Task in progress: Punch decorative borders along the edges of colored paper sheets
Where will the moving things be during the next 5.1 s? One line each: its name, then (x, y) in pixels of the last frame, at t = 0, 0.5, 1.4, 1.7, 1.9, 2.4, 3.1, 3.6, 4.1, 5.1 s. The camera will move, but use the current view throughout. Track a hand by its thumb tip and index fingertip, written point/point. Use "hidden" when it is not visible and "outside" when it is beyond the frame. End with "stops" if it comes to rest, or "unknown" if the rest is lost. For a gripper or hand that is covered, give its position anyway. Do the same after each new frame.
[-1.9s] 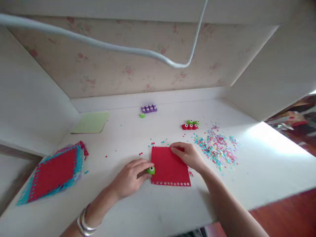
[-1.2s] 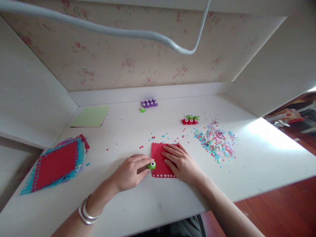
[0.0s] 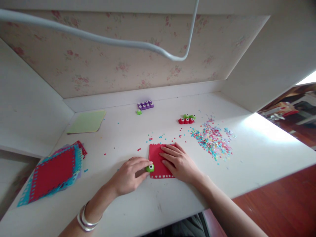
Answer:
green craft punch: (150, 168) (152, 170) (153, 171) (150, 172) (146, 167) (142, 164) (175, 123) (181, 116) (189, 116) (189, 116)
left hand: (146, 172)/(153, 165) (153, 164)/(155, 164) (154, 167)/(152, 170) (152, 165)/(152, 168) (147, 160)/(148, 163) (140, 166)/(143, 156) (150, 166)/(153, 159) (147, 164)/(153, 159) (147, 165)/(152, 160) (147, 167)/(154, 168)
right hand: (165, 161)/(158, 155) (165, 162)/(159, 155) (166, 161)/(160, 156) (166, 162)/(160, 157) (166, 162)/(160, 157) (166, 161)/(160, 156) (177, 124)/(176, 122) (180, 116)/(181, 115) (192, 114)/(195, 115) (183, 108)/(182, 110)

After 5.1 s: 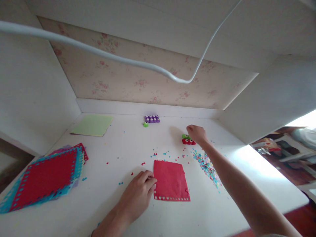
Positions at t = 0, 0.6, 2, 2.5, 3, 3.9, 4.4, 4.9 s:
red paper sheet with punched border: (170, 180) (170, 180) (171, 179) (175, 174) (173, 177) (173, 177) (171, 179) (167, 176)
green craft punch: (146, 124) (144, 125) (150, 172) (150, 172) (150, 173) (150, 173) (151, 176) (152, 178)
left hand: (153, 185)/(158, 187) (153, 185)/(157, 186) (149, 176)/(152, 168) (147, 175)/(151, 166) (148, 177)/(152, 169) (148, 176)/(151, 168) (151, 180)/(154, 169) (150, 182)/(155, 173)
right hand: (189, 129)/(187, 131) (145, 125)/(143, 124) (178, 164)/(177, 166) (180, 158)/(178, 159) (177, 159)/(174, 161) (176, 160)/(174, 161) (175, 161)/(172, 163) (167, 174)/(162, 166)

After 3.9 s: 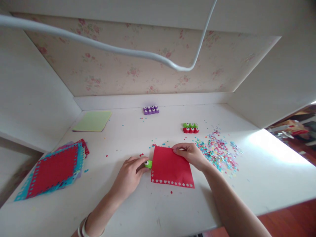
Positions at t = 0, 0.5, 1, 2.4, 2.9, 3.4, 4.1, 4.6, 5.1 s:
green craft punch: (148, 164) (150, 166) (150, 168) (150, 169) (152, 172) (152, 171) (152, 171) (142, 168) (144, 167)
left hand: (146, 167)/(149, 159) (149, 171)/(151, 160) (148, 172)/(152, 164) (148, 173)/(152, 164) (154, 163)/(156, 166) (154, 164)/(154, 169) (155, 166)/(151, 170) (145, 160)/(145, 167) (143, 169)/(144, 155)
right hand: (174, 150)/(172, 151) (172, 151)/(170, 153) (164, 164)/(159, 157) (162, 166)/(157, 160) (163, 167)/(158, 160) (163, 167)/(158, 161) (163, 167)/(158, 161) (163, 166)/(158, 160) (165, 160)/(160, 154)

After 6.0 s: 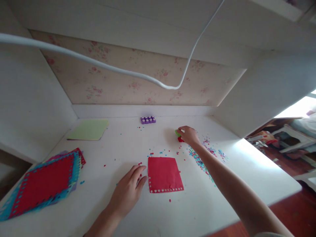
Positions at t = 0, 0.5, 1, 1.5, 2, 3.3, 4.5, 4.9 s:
red paper sheet with punched border: (164, 174) (164, 174) (164, 174) (164, 174) (164, 174) (168, 179) (168, 167) (168, 175)
purple craft punch: (154, 121) (154, 121) (154, 121) (155, 122) (146, 151) (143, 171) (140, 167) (142, 169)
left hand: (145, 177)/(147, 169) (143, 176)/(147, 169) (141, 176)/(148, 175) (141, 174)/(148, 175) (137, 168)/(139, 163) (143, 175)/(146, 167) (141, 171)/(144, 161) (141, 174)/(144, 165)
right hand: (178, 130)/(178, 131) (178, 133)/(179, 133) (154, 125)/(154, 118) (152, 123)/(153, 122) (149, 152)/(144, 150) (168, 168)/(168, 161) (173, 153)/(170, 151) (169, 160)/(165, 160)

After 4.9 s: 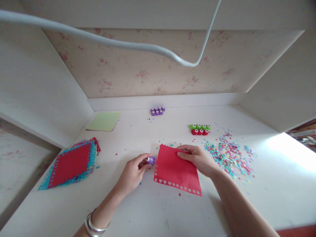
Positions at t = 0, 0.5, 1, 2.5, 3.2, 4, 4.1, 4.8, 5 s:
purple craft punch: (151, 160) (152, 163) (154, 167) (156, 168) (157, 170) (154, 170) (151, 169) (157, 167) (160, 167)
left hand: (149, 165)/(152, 156) (151, 167)/(154, 157) (153, 170)/(157, 162) (153, 164)/(155, 161) (157, 165)/(157, 169) (157, 166)/(154, 169) (155, 164)/(152, 168) (154, 168)/(155, 155) (155, 168)/(155, 154)
right hand: (178, 153)/(175, 153) (177, 155)/(174, 156) (176, 158)/(173, 157) (170, 171)/(165, 162) (171, 171)/(165, 163) (171, 172)/(166, 163) (171, 172)/(166, 163) (158, 173)/(150, 161) (161, 171)/(154, 166)

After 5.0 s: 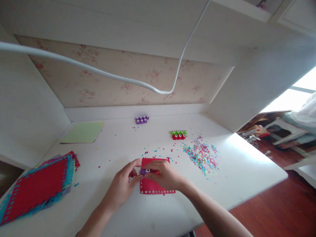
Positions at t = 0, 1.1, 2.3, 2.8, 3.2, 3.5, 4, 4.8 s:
red paper sheet with punched border: (157, 176) (157, 176) (157, 176) (157, 176) (163, 180) (162, 177) (162, 185) (163, 184)
purple craft punch: (145, 172) (182, 130) stops
purple craft punch: (145, 121) (145, 121) (142, 137) (137, 169) (138, 170) (139, 169) (141, 171) (142, 172)
left hand: (141, 174)/(140, 161) (136, 173)/(141, 169) (129, 167)/(134, 163) (136, 173)/(140, 162) (137, 172)/(140, 165) (136, 172)/(139, 164) (138, 173)/(141, 165) (139, 174)/(143, 166)
right hand: (146, 175)/(140, 171) (182, 129)/(185, 129) (143, 137)/(141, 134) (150, 163)/(147, 154) (161, 164)/(163, 164) (162, 160)/(160, 163) (159, 165)/(159, 173) (159, 165)/(159, 173)

